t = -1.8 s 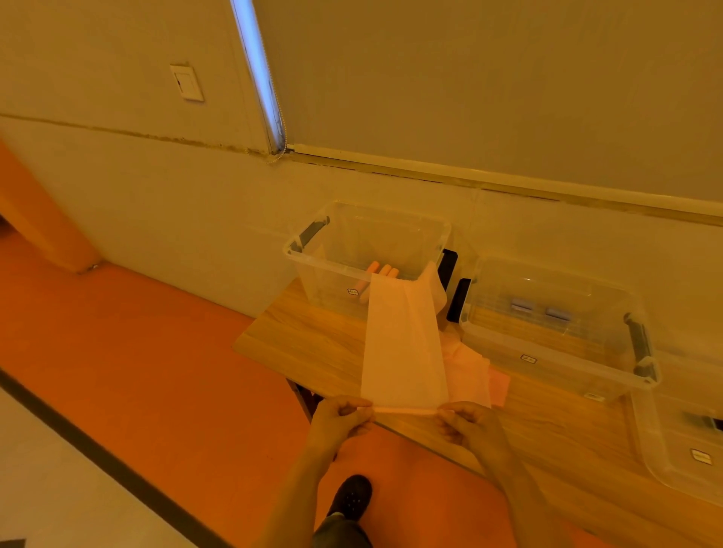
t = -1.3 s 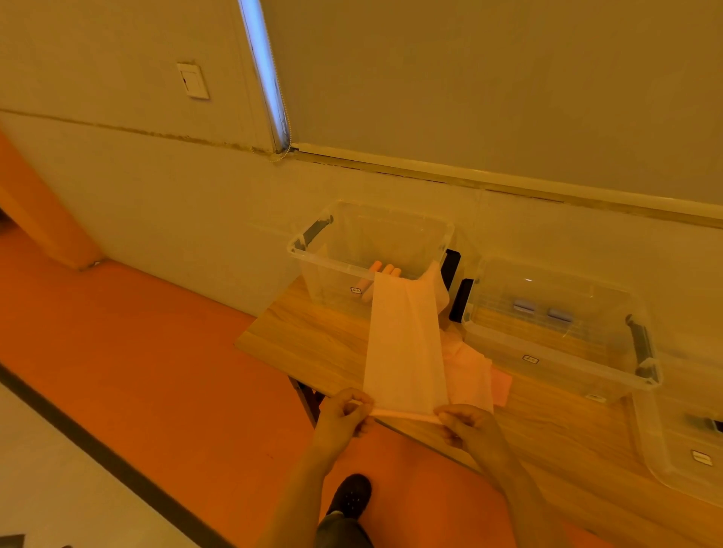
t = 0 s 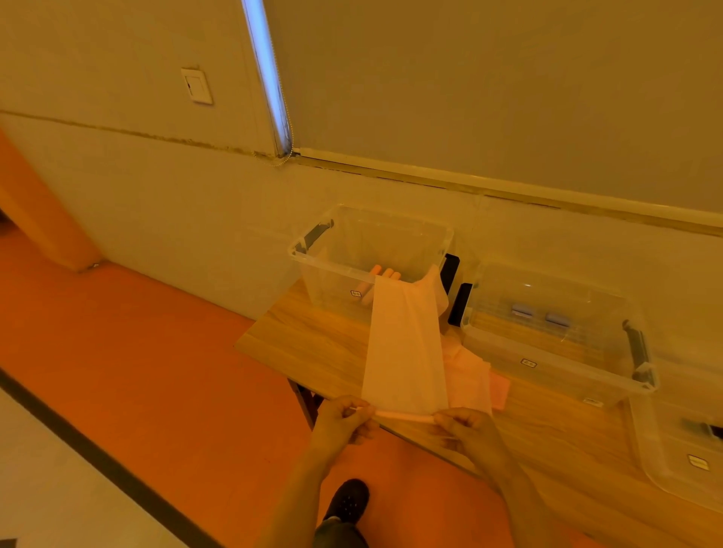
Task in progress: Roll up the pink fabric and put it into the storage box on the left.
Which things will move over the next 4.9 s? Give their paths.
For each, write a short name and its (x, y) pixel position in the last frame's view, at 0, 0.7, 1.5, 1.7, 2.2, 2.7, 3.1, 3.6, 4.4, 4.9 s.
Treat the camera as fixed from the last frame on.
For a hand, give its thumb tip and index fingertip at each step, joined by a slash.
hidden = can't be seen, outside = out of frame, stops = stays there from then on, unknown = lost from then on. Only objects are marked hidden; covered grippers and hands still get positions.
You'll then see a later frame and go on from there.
left hand: (372, 407)/(373, 411) (377, 408)/(381, 410) (378, 405)/(383, 407) (383, 411)/(385, 406) (381, 403)/(382, 405) (381, 402)/(380, 410) (378, 402)/(381, 405) (381, 409)/(384, 409) (381, 401)/(389, 406) (380, 399)/(389, 402)

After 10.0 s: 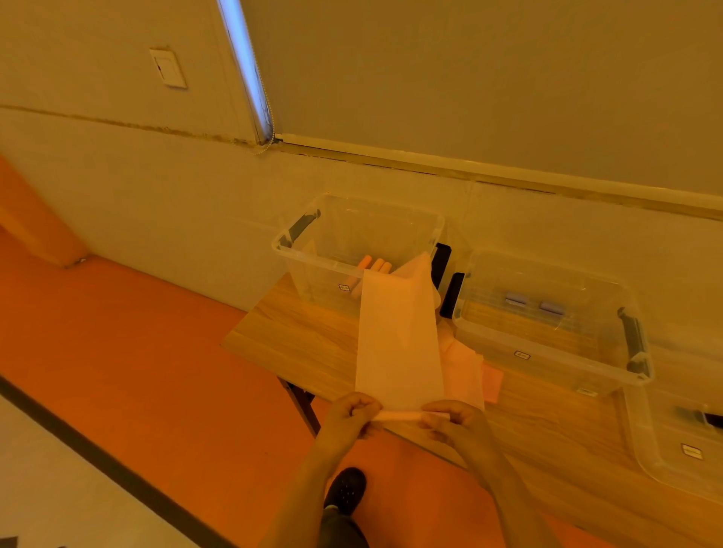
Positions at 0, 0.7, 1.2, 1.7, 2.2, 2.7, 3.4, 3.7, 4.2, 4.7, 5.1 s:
pink fabric strip: (400, 341) (401, 342) (401, 342) (399, 341) (397, 340) (410, 317) (467, 231) (490, 211) (524, 189) (516, 222) (508, 202)
left hand: (375, 406)/(379, 412) (379, 401)/(384, 404) (378, 406)/(381, 407) (377, 404)/(375, 416) (379, 406)/(381, 410) (399, 320)/(399, 325) (449, 162)/(449, 171) (469, 112)/(483, 97) outside (510, 64)/(524, 38) (500, 44)/(511, 43)
right hand: (425, 418)/(422, 409) (424, 415)/(422, 412) (424, 417)/(422, 415) (420, 422)/(419, 414) (422, 404)/(422, 406) (446, 343)/(449, 327) (532, 168)/(535, 148) (572, 129)/(577, 104) (676, 3)/outside (626, 79)/(641, 43) (612, 49)/(613, 37)

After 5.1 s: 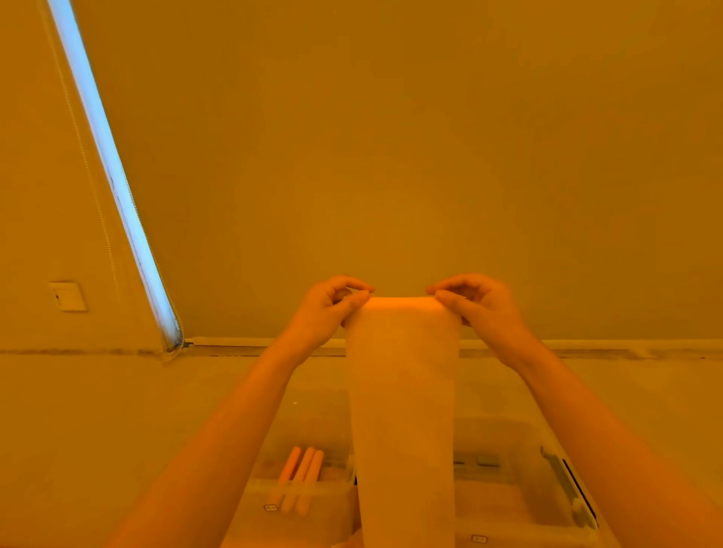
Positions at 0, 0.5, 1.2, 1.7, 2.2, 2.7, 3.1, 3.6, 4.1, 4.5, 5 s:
pink fabric strip: (404, 410) (388, 371) (369, 372) (367, 384) (363, 387) (357, 389) (359, 393) (356, 395) stops
left hand: (364, 292)/(371, 292) (359, 277)/(362, 280) (351, 291)/(356, 282) (351, 296)/(354, 296) (349, 300)/(350, 297) (344, 303)/(345, 297) (343, 299)/(344, 296) (345, 306)/(348, 303) stops
right hand: (436, 292)/(432, 289) (422, 277)/(422, 276) (405, 286)/(400, 281) (409, 295)/(405, 291) (403, 299)/(399, 294) (401, 299)/(397, 293) (400, 306)/(396, 299) (404, 301)/(400, 297) (400, 308)/(398, 305) (398, 320)/(397, 302) (398, 316)/(397, 303)

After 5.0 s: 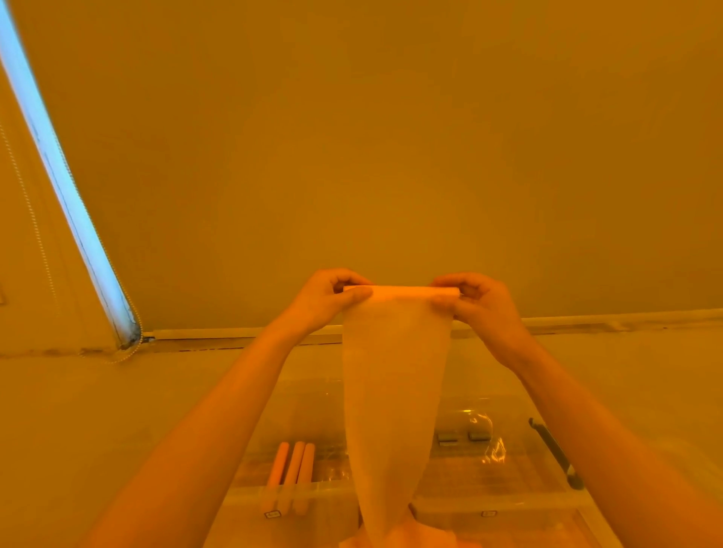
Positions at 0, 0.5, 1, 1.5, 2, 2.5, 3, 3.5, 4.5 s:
pink fabric strip: (394, 392) (390, 383) (385, 380) (386, 383) (382, 386) (376, 388) (383, 379) (373, 377) (372, 397)
left hand: (368, 289)/(373, 285) (360, 294)/(363, 284) (357, 295)/(359, 281) (362, 298)/(358, 290) (359, 302)/(363, 289) (352, 310)/(363, 290) (353, 295)/(358, 288) (354, 303)/(356, 286) (353, 303)/(351, 307)
right hand: (436, 299)/(433, 284) (429, 294)/(425, 283) (424, 298)/(422, 277) (425, 296)/(419, 282) (420, 302)/(411, 305) (419, 318)/(414, 294) (423, 297)/(413, 284) (418, 296)/(409, 285) (410, 313)/(408, 291)

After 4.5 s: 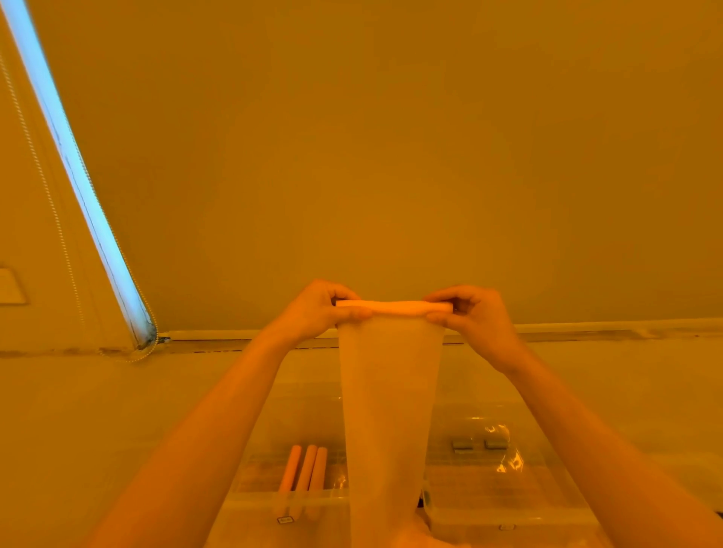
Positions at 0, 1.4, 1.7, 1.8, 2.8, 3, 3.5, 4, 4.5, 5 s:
left hand: (369, 309)/(367, 312) (364, 300)/(369, 286) (364, 305)/(367, 289) (364, 300)/(366, 285) (363, 293)/(364, 285) (362, 301)/(365, 286) stops
right hand: (427, 319)/(426, 297) (434, 301)/(429, 288) (432, 302)/(428, 283) (434, 297)/(428, 289) (426, 302)/(419, 295) (427, 304)/(423, 283) (427, 308)/(426, 289) (433, 307)/(430, 285) (434, 304)/(431, 288) (436, 298)/(431, 298)

